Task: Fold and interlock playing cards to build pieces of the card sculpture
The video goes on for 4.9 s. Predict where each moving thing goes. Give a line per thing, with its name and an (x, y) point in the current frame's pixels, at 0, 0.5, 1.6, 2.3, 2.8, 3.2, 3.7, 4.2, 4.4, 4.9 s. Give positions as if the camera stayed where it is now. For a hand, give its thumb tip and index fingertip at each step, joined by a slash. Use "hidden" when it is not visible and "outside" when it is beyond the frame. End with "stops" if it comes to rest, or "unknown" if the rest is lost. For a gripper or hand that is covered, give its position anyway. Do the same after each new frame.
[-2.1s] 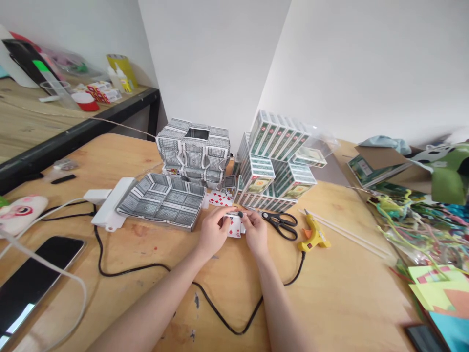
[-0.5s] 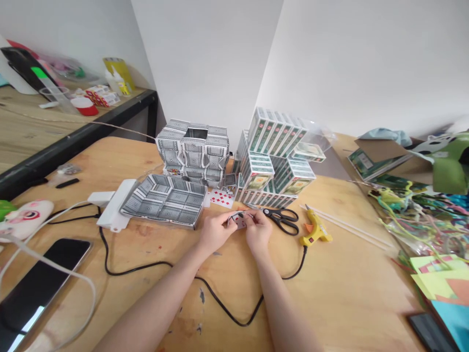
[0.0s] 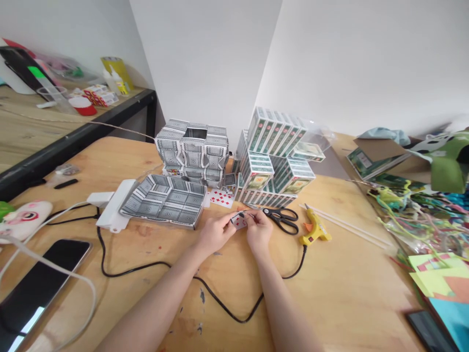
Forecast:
left hand: (230, 224)/(239, 212) (231, 219)/(237, 214) (232, 219)/(231, 208) (231, 219)/(240, 214) (231, 215)/(234, 210) (231, 219)/(235, 212) (229, 223)/(237, 212) (232, 218)/(236, 212) (231, 217)/(234, 211) (228, 214)/(234, 208)

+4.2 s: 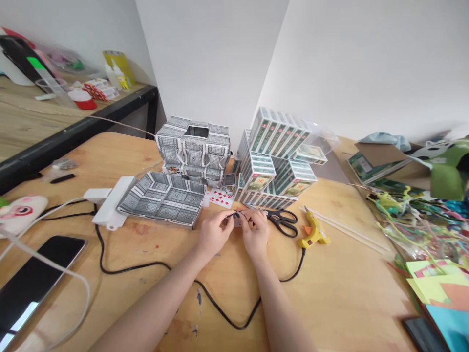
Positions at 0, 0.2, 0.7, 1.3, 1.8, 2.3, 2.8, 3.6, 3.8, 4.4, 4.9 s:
pair of folded playing cards: (237, 219) (235, 217) (233, 220) (230, 220) (232, 221) (233, 221) (242, 208) (241, 215) (239, 215) stops
left hand: (232, 219)/(236, 213) (230, 218)/(234, 212) (228, 214)/(234, 208) (224, 209)/(227, 209) (223, 211)/(228, 207) (223, 207)/(223, 198) (228, 212)/(228, 207) (237, 225)/(236, 225) (233, 223)/(231, 224) (229, 228)/(229, 230) (232, 230)/(231, 233)
right hand: (243, 215)/(239, 215) (243, 217)/(238, 212) (243, 215)/(237, 212) (240, 215)/(231, 217) (237, 218)/(231, 212) (241, 221)/(228, 216) (259, 208)/(248, 203) (246, 213)/(239, 214) (246, 212)/(239, 210) (239, 212)/(236, 205) (240, 213)/(240, 209)

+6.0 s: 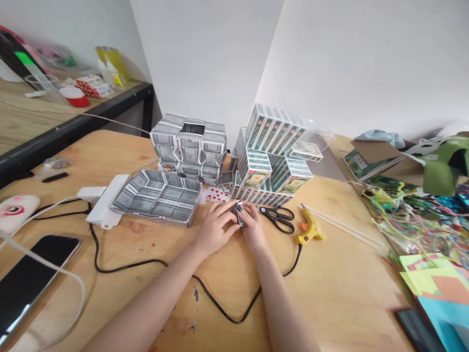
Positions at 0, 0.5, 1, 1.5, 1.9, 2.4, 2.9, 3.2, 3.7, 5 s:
left hand: (237, 224)/(237, 225) (237, 226)/(241, 206) (227, 207)/(230, 197) (232, 212)/(234, 201) (236, 222)/(236, 201) (234, 222)/(235, 200) (229, 218)/(233, 198) stops
right hand: (240, 210)/(242, 205) (237, 215)/(235, 206) (231, 220)/(239, 201) (228, 220)/(242, 199) (242, 214)/(243, 200) (244, 215)/(241, 200) (238, 209)/(235, 204) (239, 209)/(234, 205) (240, 213)/(237, 210) (240, 209)/(238, 218)

